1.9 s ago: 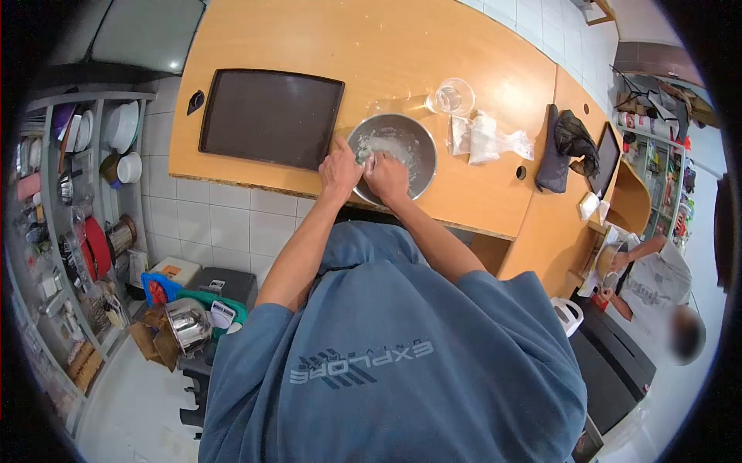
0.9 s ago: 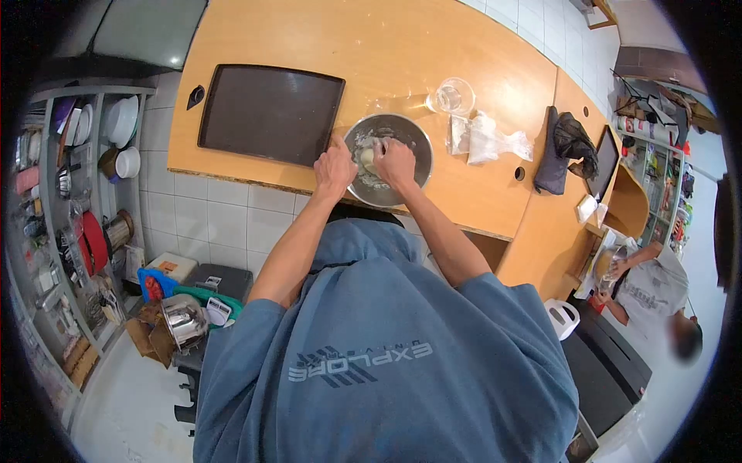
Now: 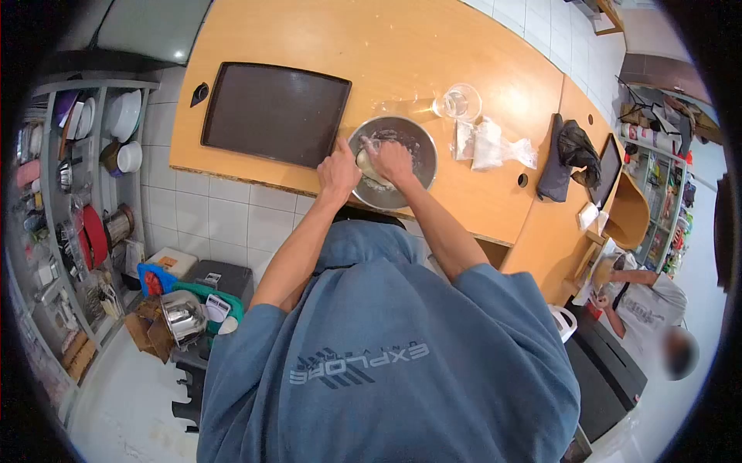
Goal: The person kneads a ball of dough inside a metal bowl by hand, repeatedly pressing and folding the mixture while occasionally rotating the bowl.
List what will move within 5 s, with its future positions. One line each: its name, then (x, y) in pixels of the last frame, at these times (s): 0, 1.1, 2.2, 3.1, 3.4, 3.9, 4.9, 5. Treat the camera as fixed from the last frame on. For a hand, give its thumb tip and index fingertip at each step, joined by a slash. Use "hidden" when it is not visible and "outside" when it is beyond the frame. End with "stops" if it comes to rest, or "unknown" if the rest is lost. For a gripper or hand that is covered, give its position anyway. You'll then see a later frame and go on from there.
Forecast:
pale ball of dough: (373, 164) (376, 162) (377, 179) stops
left hand: (351, 163)/(339, 144) (351, 161)/(340, 142) (357, 164)/(343, 149) (354, 174)/(341, 162) (352, 174)/(342, 154) stops
right hand: (367, 147)/(382, 156) (369, 144)/(379, 146) (368, 170)/(377, 169) (385, 177)/(392, 163) (382, 179)/(391, 169) (371, 172)/(378, 167) (372, 159)/(380, 154) (370, 166)/(377, 164)

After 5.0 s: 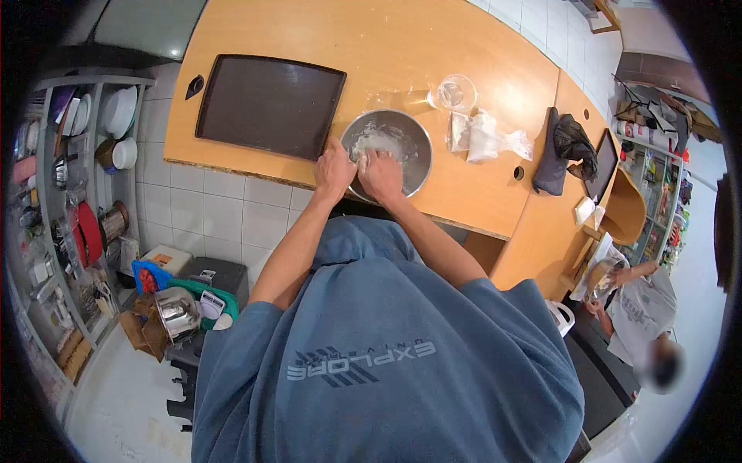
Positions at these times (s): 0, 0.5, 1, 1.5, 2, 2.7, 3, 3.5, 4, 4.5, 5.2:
right hand: (364, 156)/(371, 155) (357, 137)/(369, 147) (368, 166)/(374, 153) (363, 150)/(370, 153) (363, 126)/(371, 139) (367, 140)/(374, 148) (368, 134)/(373, 142) (367, 123)/(373, 133) (365, 162)/(375, 153) (366, 151)/(375, 150) (360, 130)/(372, 139)

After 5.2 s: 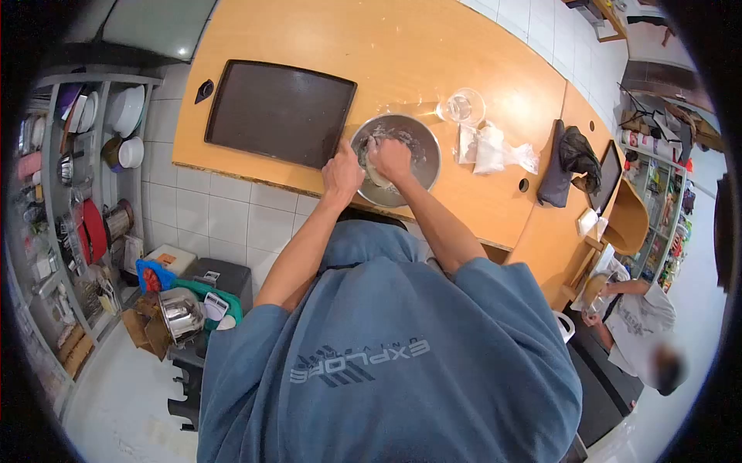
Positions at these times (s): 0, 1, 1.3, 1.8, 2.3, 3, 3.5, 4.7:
left hand: (356, 165)/(344, 148) (358, 162)/(343, 149) (358, 183)/(346, 180) (354, 169)/(345, 174) (355, 168)/(346, 175) (354, 166)/(345, 172) stops
right hand: (370, 141)/(381, 150) (373, 146)/(380, 158) (370, 145)/(381, 159) (376, 171)/(389, 155) (374, 163)/(383, 158) (377, 154)/(388, 157) (367, 174)/(379, 169) (370, 162)/(381, 156)

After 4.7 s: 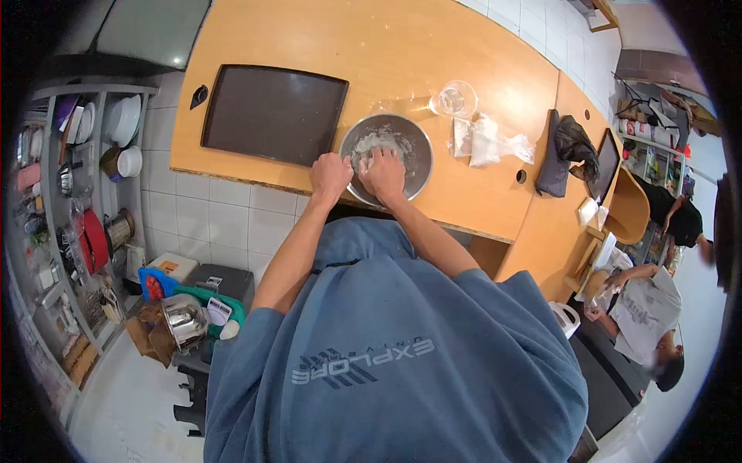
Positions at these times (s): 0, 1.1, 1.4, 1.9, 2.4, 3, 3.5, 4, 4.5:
left hand: (350, 159)/(338, 166) (351, 159)/(339, 157) (355, 140)/(352, 129) (357, 143)/(359, 127) (354, 142)/(359, 125) (350, 155)/(346, 133) (347, 155)/(342, 133) (354, 159)/(342, 134) (346, 156)/(342, 136)
right hand: (364, 159)/(376, 152) (369, 174)/(381, 163) (364, 169)/(373, 159) (364, 146)/(374, 145) (372, 157)/(385, 155) (373, 149)/(384, 146) (374, 158)/(390, 148) (359, 164)/(370, 159) (365, 134)/(376, 145)

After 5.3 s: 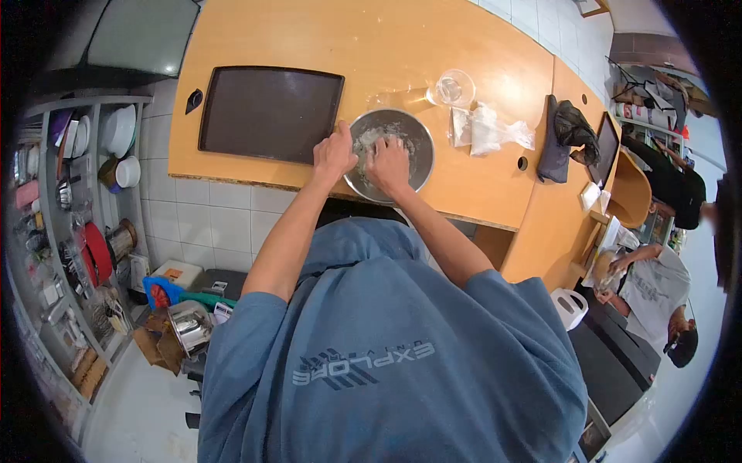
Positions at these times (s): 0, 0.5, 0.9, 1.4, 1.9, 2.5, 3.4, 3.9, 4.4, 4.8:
right hand: (371, 147)/(379, 149) (364, 143)/(371, 139) (365, 139)/(372, 137) (362, 160)/(369, 160) (366, 135)/(380, 137) (372, 158)/(380, 154) (361, 167)/(382, 154) (366, 145)/(383, 143) (366, 171)/(383, 155) (371, 151)/(383, 150)

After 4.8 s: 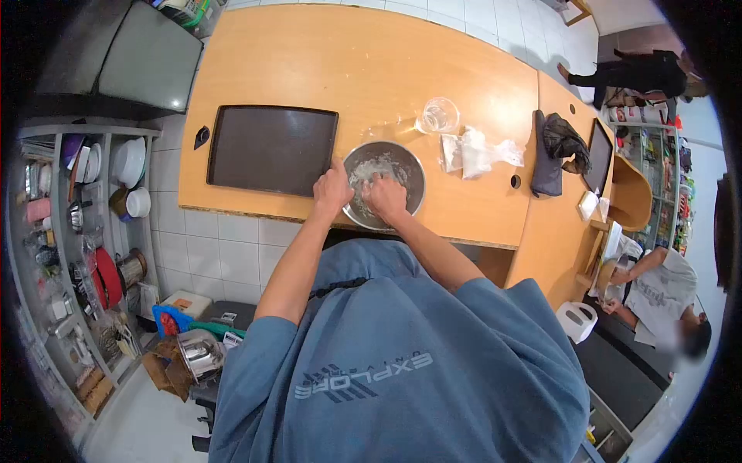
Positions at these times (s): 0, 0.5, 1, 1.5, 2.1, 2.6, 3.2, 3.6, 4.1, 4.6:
pale ball of dough: (376, 189) (372, 194) (373, 200) (369, 195) (378, 190) (370, 192) (370, 171) (374, 195) (372, 193) (377, 183)
right hand: (365, 182)/(377, 180) (366, 173)/(376, 174) (366, 194)/(376, 190) (361, 176)/(371, 184) (368, 195)/(382, 180) (363, 182)/(372, 178) (358, 168)/(369, 168) (364, 192)/(374, 185) (367, 173)/(374, 174) (368, 172)/(376, 171)

